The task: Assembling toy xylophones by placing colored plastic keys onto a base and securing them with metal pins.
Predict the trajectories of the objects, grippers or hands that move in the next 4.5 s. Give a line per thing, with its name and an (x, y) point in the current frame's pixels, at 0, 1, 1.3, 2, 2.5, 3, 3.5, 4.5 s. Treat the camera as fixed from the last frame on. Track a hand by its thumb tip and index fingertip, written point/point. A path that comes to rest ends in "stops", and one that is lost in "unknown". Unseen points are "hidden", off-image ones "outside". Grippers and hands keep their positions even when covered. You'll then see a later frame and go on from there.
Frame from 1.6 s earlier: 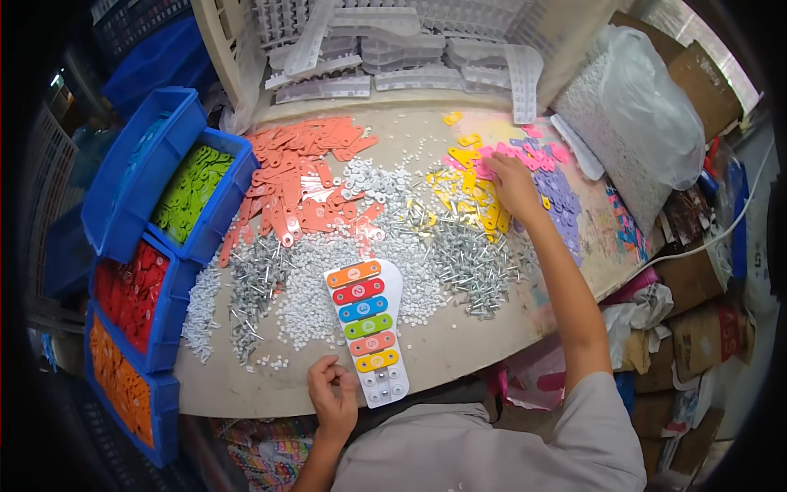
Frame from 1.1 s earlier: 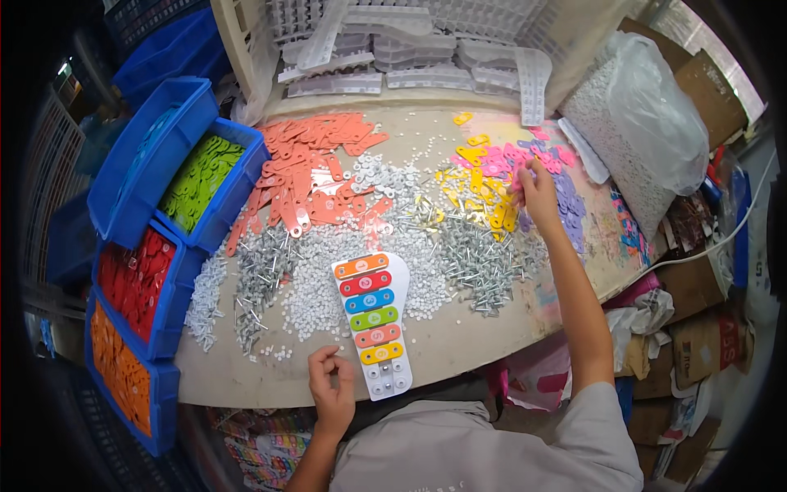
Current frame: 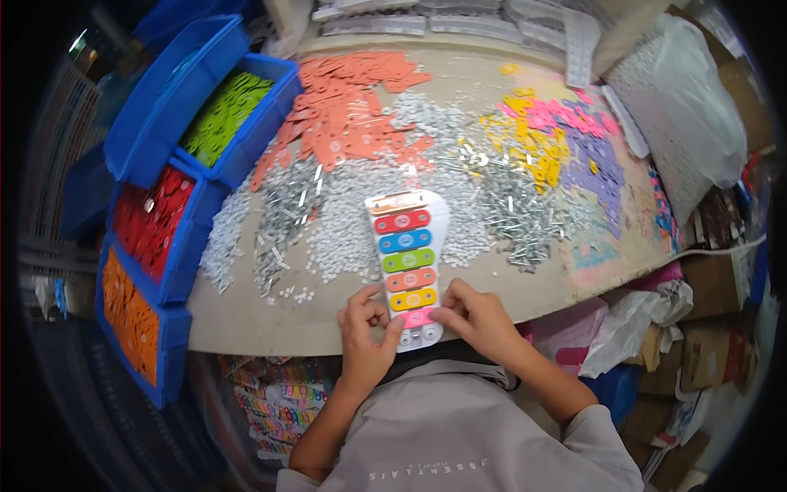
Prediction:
purple xylophone key: hidden (598, 237) (444, 334) (424, 335) (416, 340) stops
left hand: (398, 323)/(377, 291) (406, 357)/(367, 308) (384, 333)/(367, 305) (412, 336)/(388, 300) (225, 287)/(221, 286) (229, 284)/(232, 289) (333, 253)/(340, 249) (375, 205)/(376, 207)
right hand: (437, 311)/(446, 307) (601, 227)/(595, 229) (472, 323)/(466, 312) (446, 321)/(462, 319) (452, 304)/(455, 313) (567, 245)/(570, 239) (535, 229)/(535, 222) (420, 199)/(433, 197)

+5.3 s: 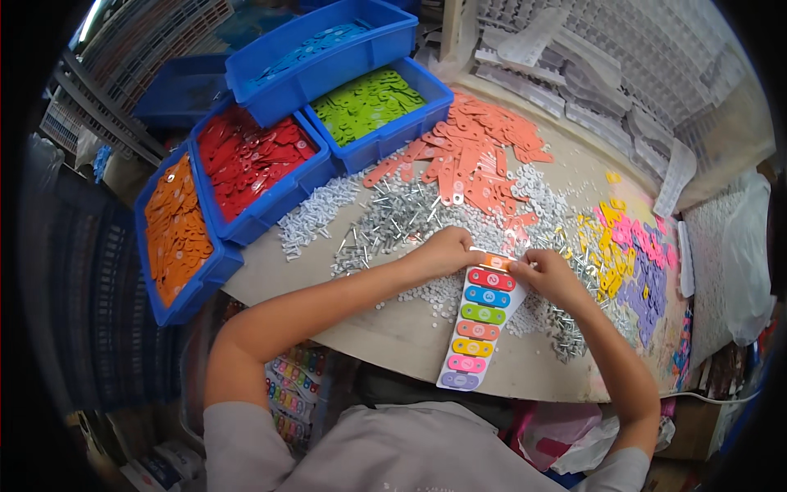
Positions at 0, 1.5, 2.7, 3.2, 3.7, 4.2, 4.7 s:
left hand: (484, 257)/(471, 258) (431, 299)/(426, 295) (472, 267)/(473, 271) (478, 270)/(478, 270) (488, 275)/(470, 267) (484, 271)/(469, 260) (368, 190)/(367, 186)
right hand: (513, 268)/(521, 277) (615, 338)/(618, 337) (521, 282)/(525, 281) (514, 287)/(521, 281) (513, 282)/(524, 274) (517, 281)/(528, 271) (619, 347)/(626, 341)

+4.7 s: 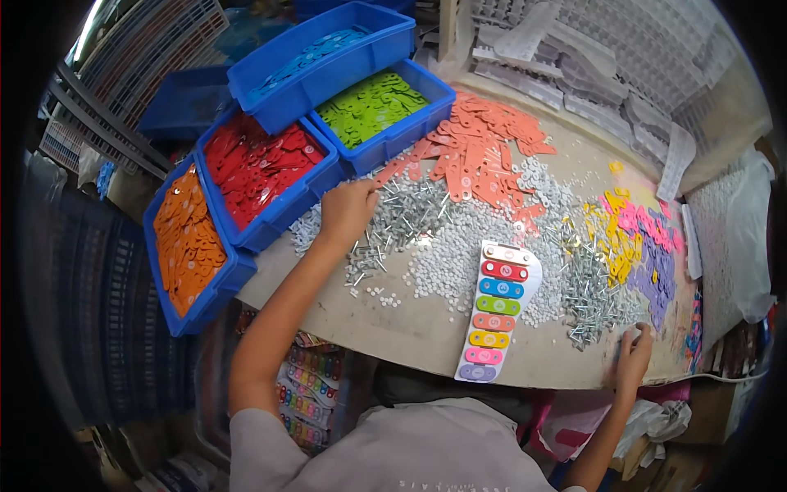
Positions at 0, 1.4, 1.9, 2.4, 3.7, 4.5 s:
left hand: (376, 193)/(374, 189) (477, 285)/(481, 285) (484, 285)/(472, 262) (490, 289)/(481, 263) (359, 201)/(359, 196) (350, 217)/(348, 214)
right hand: (631, 333)/(637, 327) (518, 290)/(532, 291) (515, 290)/(536, 269) (512, 292)/(528, 269) (625, 331)/(629, 324) (542, 320)/(542, 322)

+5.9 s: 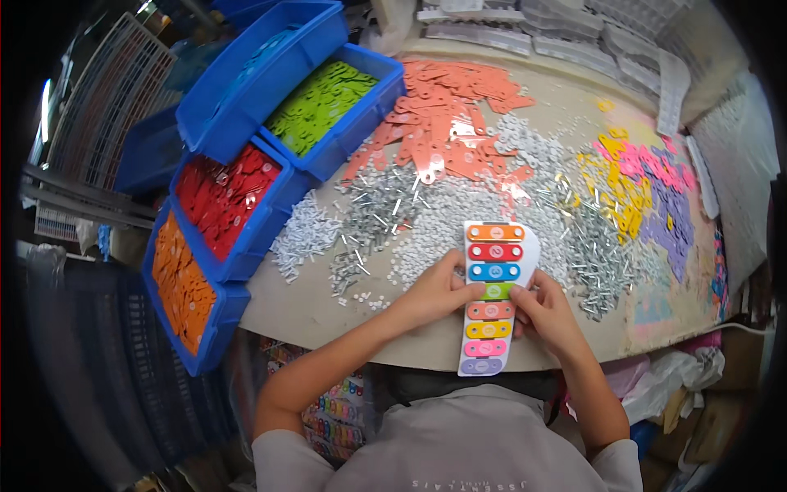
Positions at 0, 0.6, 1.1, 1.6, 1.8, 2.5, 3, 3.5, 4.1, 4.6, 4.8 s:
left hand: (483, 288)/(473, 271) (400, 218)/(396, 213) (332, 184)/(328, 182) (419, 278)/(424, 273) (452, 314)/(459, 310) (469, 307)/(457, 281) (489, 307)/(480, 277) (492, 307)/(483, 268) (324, 198)/(319, 199) (410, 288)/(410, 281) (450, 330)/(453, 323)
right hand: (512, 289)/(515, 292) (540, 284)/(541, 288) (649, 283)/(650, 281) (634, 295)/(635, 293) (536, 317)/(541, 316) (505, 319)/(509, 313) (503, 310)/(512, 319) (506, 306)/(512, 321) (581, 301)/(581, 302) (646, 283)/(648, 282) (643, 285)/(641, 288)

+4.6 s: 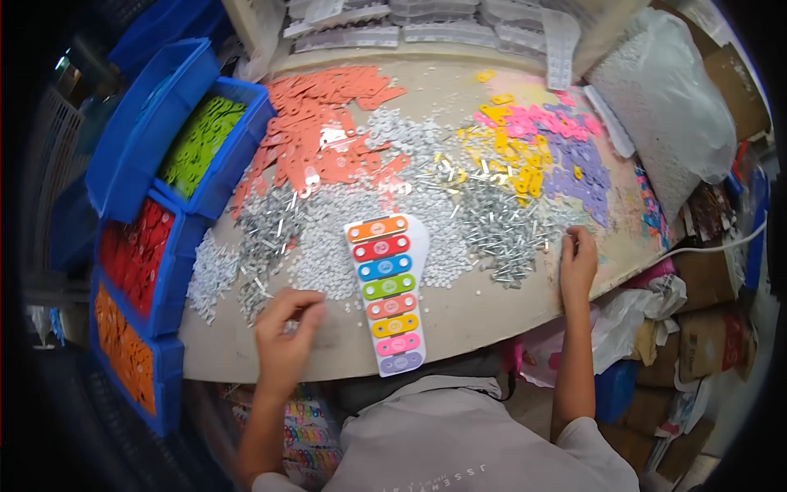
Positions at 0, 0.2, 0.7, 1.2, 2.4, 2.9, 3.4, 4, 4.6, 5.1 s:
left hand: (311, 302)/(310, 296) (363, 334)/(364, 327) (381, 336)/(380, 325) (391, 322)/(375, 294) (231, 250)/(225, 253) (227, 246)/(221, 249) (328, 322)/(323, 317) (385, 350)/(385, 347) (397, 347)/(382, 316) (401, 340)/(391, 308)
right hand: (569, 238)/(572, 237) (565, 242)/(564, 244) (426, 326)/(429, 327) (420, 319)/(426, 312) (498, 277)/(497, 271) (577, 233)/(579, 231) (485, 310)/(488, 309) (429, 345)/(428, 340) (421, 337)/(430, 333) (421, 333)/(423, 338)

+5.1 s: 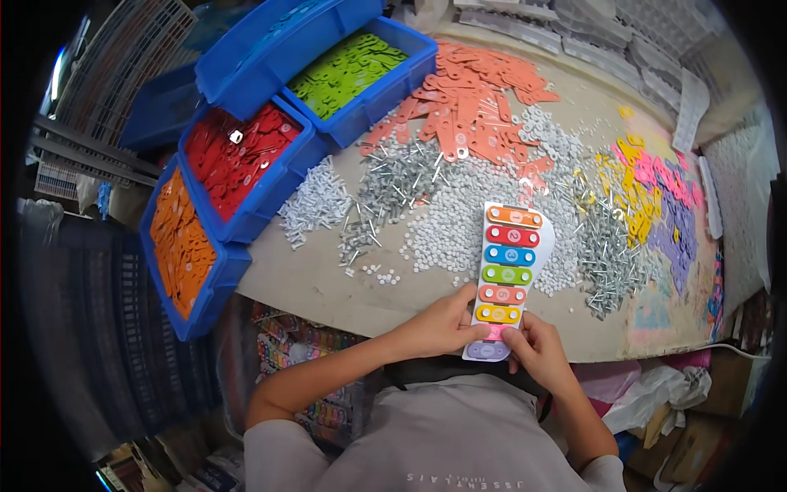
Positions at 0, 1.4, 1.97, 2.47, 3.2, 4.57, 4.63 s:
white toy xylophone base with colored keys: (507, 279) (507, 279) (507, 279) (511, 279) (432, 303) hidden hidden
pink xylophone key: (493, 332) (493, 332) (493, 332) (501, 330) (427, 357) hidden hidden
purple xylophone key: (488, 351) (488, 351) (488, 351) (496, 348) (418, 371) hidden hidden
left hand: (489, 329)/(488, 296) (459, 338)/(460, 328) (468, 355)/(469, 342) (498, 346)/(486, 316) (468, 381)/(420, 306) (324, 347)/(320, 345) (367, 344)/(365, 344)
right hand: (506, 329)/(504, 334) (649, 297)/(645, 302) (503, 360)/(506, 362) (513, 345)/(520, 337) (475, 364)/(482, 356) (439, 332)/(440, 331) (436, 341)/(437, 336)

